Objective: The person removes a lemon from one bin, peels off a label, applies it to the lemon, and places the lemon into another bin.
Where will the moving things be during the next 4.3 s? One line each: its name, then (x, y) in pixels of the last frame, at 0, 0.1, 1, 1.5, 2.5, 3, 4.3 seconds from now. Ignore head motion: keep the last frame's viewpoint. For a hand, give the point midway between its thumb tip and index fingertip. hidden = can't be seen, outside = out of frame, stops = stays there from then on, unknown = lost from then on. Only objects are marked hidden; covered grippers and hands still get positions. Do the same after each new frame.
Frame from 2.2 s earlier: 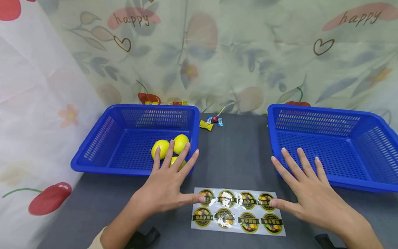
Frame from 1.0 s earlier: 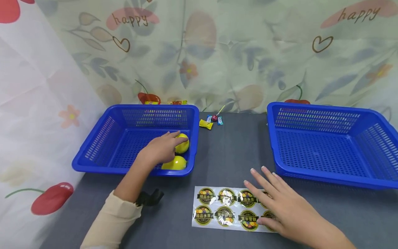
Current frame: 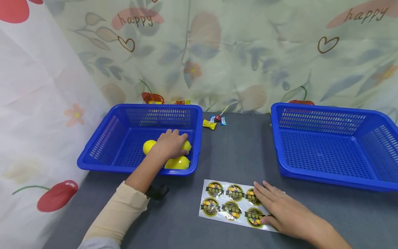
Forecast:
yellow lemon: (185, 146) (185, 146) (191, 131) (239, 161) (233, 157) stops
yellow lemon: (150, 147) (149, 150) (146, 155) stops
left hand: (189, 144) (188, 144) (195, 118) (244, 147) (236, 148) (238, 148) (218, 190)

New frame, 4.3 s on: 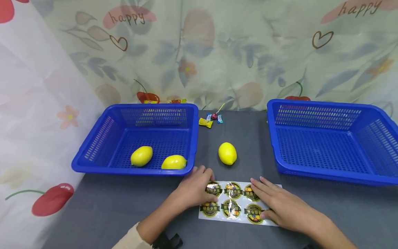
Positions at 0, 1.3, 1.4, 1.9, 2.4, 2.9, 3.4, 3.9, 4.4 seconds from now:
round black and gold sticker: (213, 189) (215, 190) (215, 190) (220, 188) (225, 166) (225, 151) stops
left hand: (215, 189) (213, 188) (213, 188) (222, 183) (223, 158) (223, 142) stops

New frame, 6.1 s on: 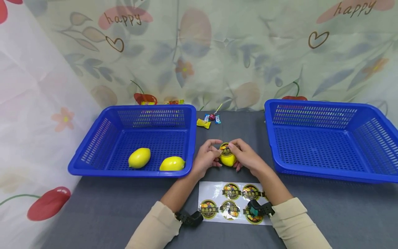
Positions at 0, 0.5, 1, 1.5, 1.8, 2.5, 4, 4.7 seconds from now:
yellow lemon: (228, 156) (229, 156) (229, 156) (229, 157) (228, 157) (229, 157) (277, 111) (280, 129)
round black and gold sticker: (226, 149) (227, 149) (227, 150) (227, 151) (227, 151) (225, 151) (282, 105) (276, 121)
left hand: (220, 145) (221, 147) (220, 148) (221, 148) (220, 149) (219, 151) (221, 156) unknown
right hand: (228, 144) (229, 144) (230, 145) (228, 146) (229, 147) (230, 145) (268, 111) (270, 127)

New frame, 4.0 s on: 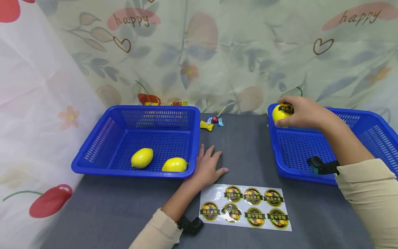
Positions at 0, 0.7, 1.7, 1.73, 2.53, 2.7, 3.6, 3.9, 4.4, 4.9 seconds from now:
yellow lemon: (281, 115) (283, 134) stops
yellow lemon: (175, 165) (175, 165) (175, 165) (175, 165) (175, 165) (175, 165) (177, 161) (177, 159) (183, 141) (226, 146)
round black and gold sticker: (286, 109) (280, 125) stops
right hand: (271, 115) (273, 131) unknown

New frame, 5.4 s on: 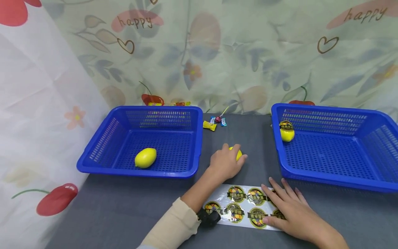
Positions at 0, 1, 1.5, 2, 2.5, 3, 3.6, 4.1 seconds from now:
yellow lemon: (235, 154) (240, 158) (246, 158) (259, 162) (234, 154) stops
left hand: (241, 150) (244, 153) (246, 154) (258, 158) (236, 150) (232, 150) (236, 191) (236, 186)

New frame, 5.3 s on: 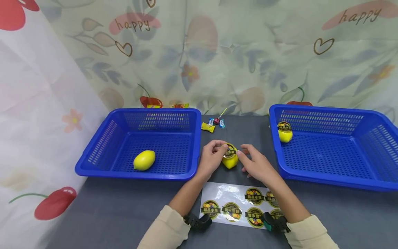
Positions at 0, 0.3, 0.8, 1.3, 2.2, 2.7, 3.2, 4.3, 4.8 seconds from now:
left hand: (225, 144) (226, 144) (226, 144) (226, 145) (226, 147) (227, 147) (225, 147) (224, 152) (220, 153)
right hand: (237, 147) (232, 144) (229, 144) (228, 145) (229, 145) (232, 146) (233, 146) (233, 143) (227, 156)

